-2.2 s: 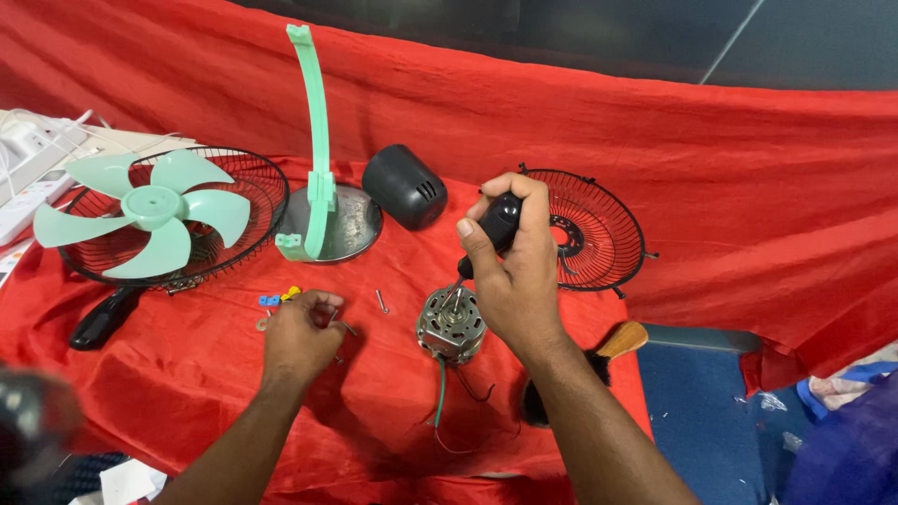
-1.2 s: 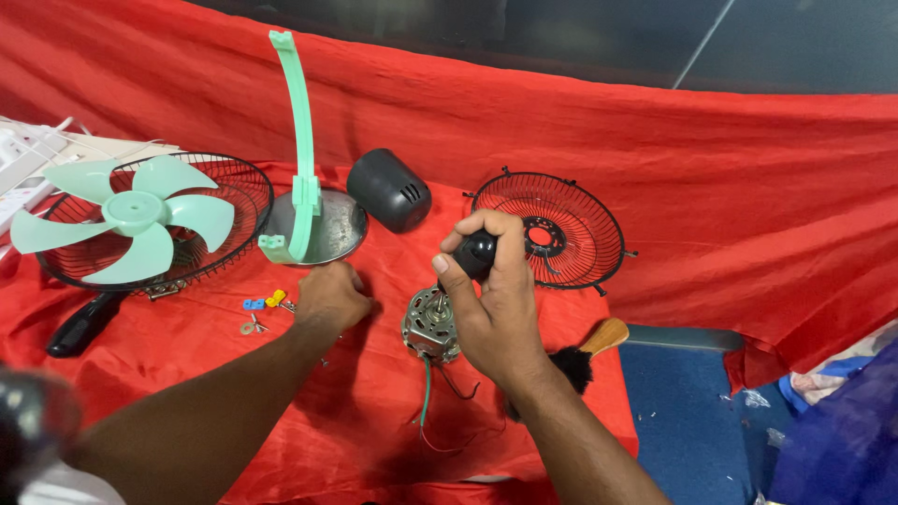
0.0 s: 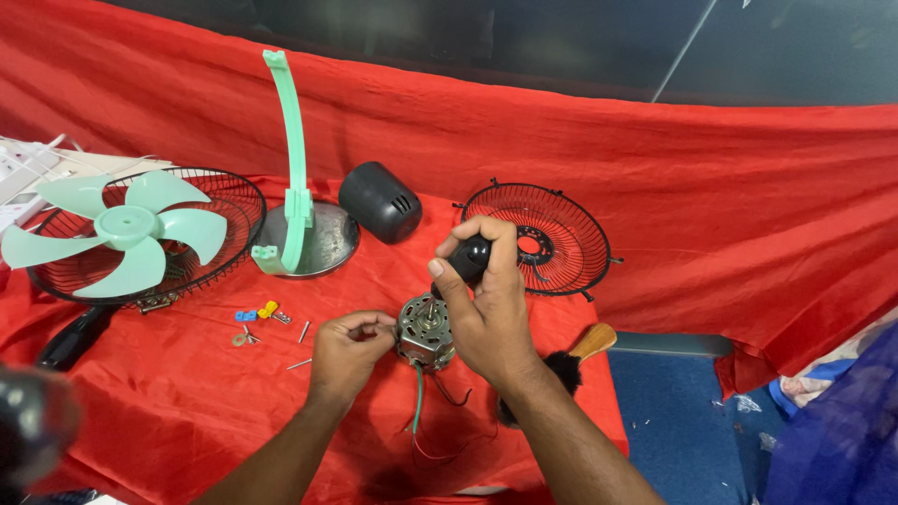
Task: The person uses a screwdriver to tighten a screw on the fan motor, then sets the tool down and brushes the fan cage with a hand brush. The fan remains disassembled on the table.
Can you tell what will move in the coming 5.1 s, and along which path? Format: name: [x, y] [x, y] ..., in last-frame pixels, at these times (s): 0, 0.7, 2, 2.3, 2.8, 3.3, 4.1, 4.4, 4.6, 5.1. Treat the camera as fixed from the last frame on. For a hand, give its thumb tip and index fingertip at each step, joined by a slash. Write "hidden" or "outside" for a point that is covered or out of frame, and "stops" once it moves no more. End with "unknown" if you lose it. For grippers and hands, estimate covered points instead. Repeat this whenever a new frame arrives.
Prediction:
black-handled screwdriver: [462, 267] [462, 268] [461, 266] [462, 264] [458, 266] [459, 266] [466, 266] [462, 256] [464, 244] [441, 252]
left hand: [392, 332]/[397, 323] [358, 328]/[360, 315] [362, 324]/[364, 317] [363, 324]/[364, 326] [382, 355]/[386, 349] [387, 348]/[395, 342] [406, 301]/[402, 336] [410, 308]/[394, 337] [406, 314]/[386, 335] [412, 315]/[402, 342]
right hand: [435, 263]/[459, 237] [434, 266]/[459, 239] [435, 260]/[461, 234] [433, 261]/[458, 233] [430, 263]/[453, 236] [428, 265]/[451, 238] [441, 259]/[467, 230] [438, 256]/[463, 215] [441, 245]/[468, 199] [417, 256]/[447, 205]

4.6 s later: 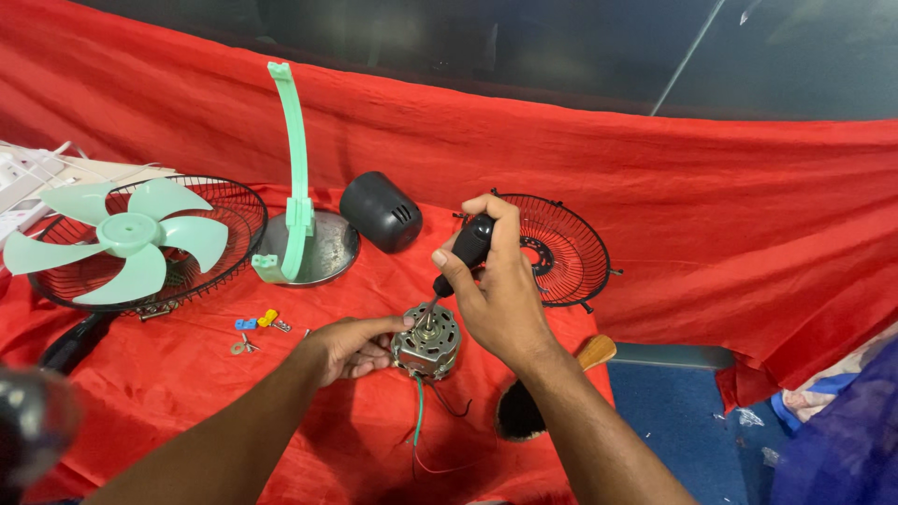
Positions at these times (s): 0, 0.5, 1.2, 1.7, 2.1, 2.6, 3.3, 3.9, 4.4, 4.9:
black-handled screwdriver: [464, 252] [442, 260] [423, 260] [416, 252] [411, 259] [410, 259] [417, 261] [411, 261] [416, 266] [408, 267]
left hand: [406, 321]/[385, 342] [412, 322]/[401, 349] [416, 313]/[404, 343] [418, 320]/[405, 348] [423, 330]/[406, 352] [421, 329]/[408, 351] [422, 328]/[404, 356] [420, 322]/[405, 353] stops
right hand: [441, 253]/[469, 208] [418, 264]/[447, 213] [410, 272]/[410, 204] [405, 260]/[405, 194] [396, 266]/[387, 204] [403, 257]/[396, 192] [412, 269]/[409, 201] [404, 270]/[396, 209] [390, 274]/[393, 235] [388, 278]/[381, 224]

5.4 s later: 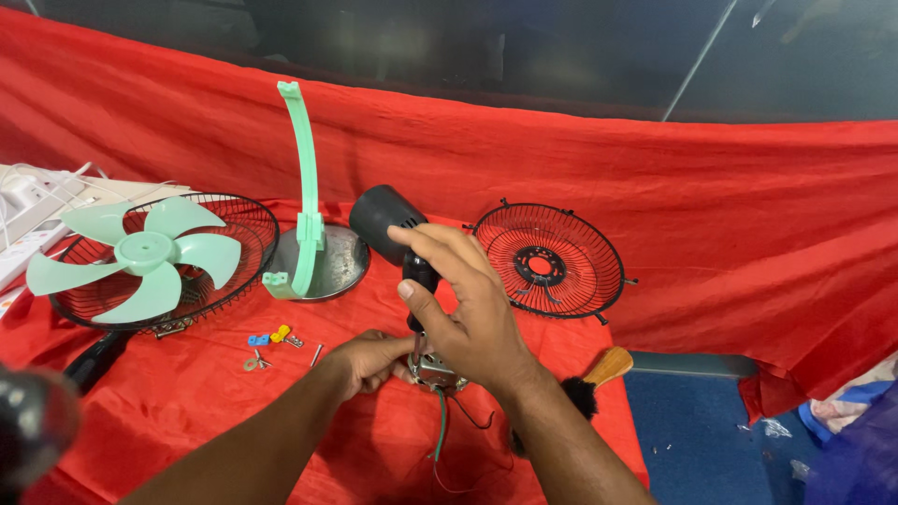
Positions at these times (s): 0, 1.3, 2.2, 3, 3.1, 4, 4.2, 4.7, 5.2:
black-handled screwdriver: [420, 281] [430, 286] [443, 283] [431, 284] [428, 281] [423, 286] [413, 294] [411, 292] [423, 299]
right hand: [404, 288]/[398, 232] [405, 282]/[407, 247] [447, 277]/[434, 222] [422, 287]/[416, 238] [428, 283]/[418, 227] [429, 286]/[420, 227] [420, 299]/[405, 247] [413, 285]/[406, 238] [408, 291]/[420, 255]

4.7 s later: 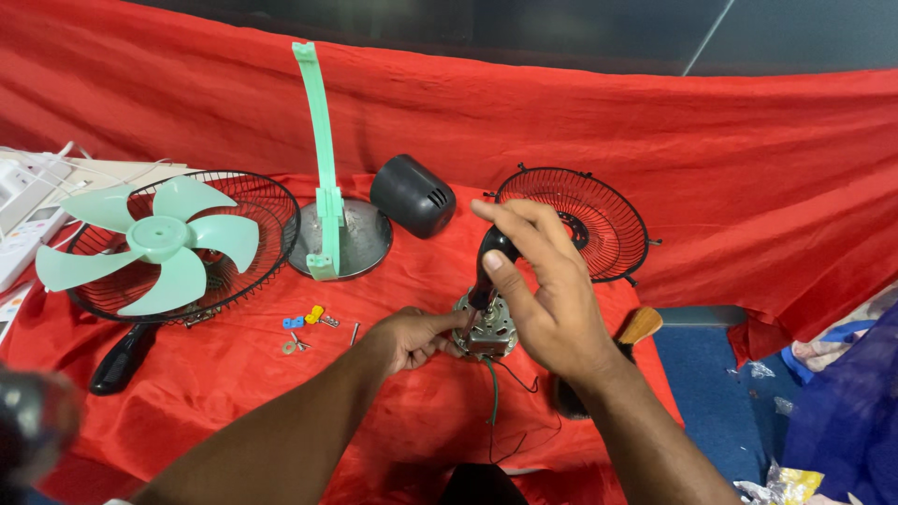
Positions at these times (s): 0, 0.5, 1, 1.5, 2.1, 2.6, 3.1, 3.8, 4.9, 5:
right hand: [491, 258]/[483, 210] [482, 265]/[492, 228] [494, 257]/[486, 207] [489, 254]/[487, 203] [471, 261]/[481, 219] [478, 256]/[499, 203] [490, 254]/[495, 198] [499, 247]/[492, 193] [500, 257]/[499, 204] [489, 257]/[497, 208]

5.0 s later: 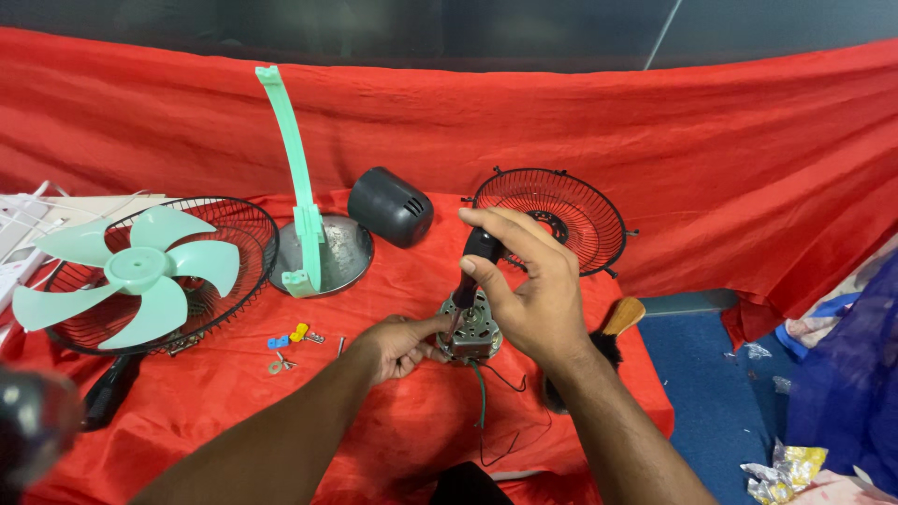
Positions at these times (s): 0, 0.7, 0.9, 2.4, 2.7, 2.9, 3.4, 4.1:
right hand: [465, 260]/[469, 212] [463, 267]/[457, 214] [449, 271]/[449, 224] [463, 279]/[455, 224] [468, 272]/[459, 219] [472, 276]/[457, 215] [464, 272]/[463, 236] [451, 270]/[456, 237]

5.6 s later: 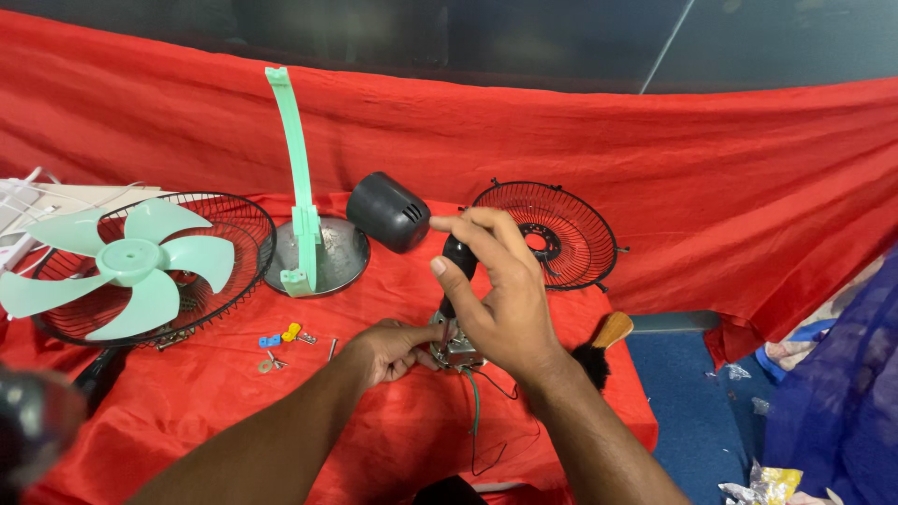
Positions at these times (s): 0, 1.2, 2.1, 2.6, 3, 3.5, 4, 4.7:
right hand: [437, 263]/[437, 221] [430, 278]/[432, 235] [461, 268]/[451, 221] [447, 275]/[454, 237] [467, 267]/[459, 221] [452, 268]/[453, 230] [432, 282]/[440, 232] [442, 273]/[448, 233]

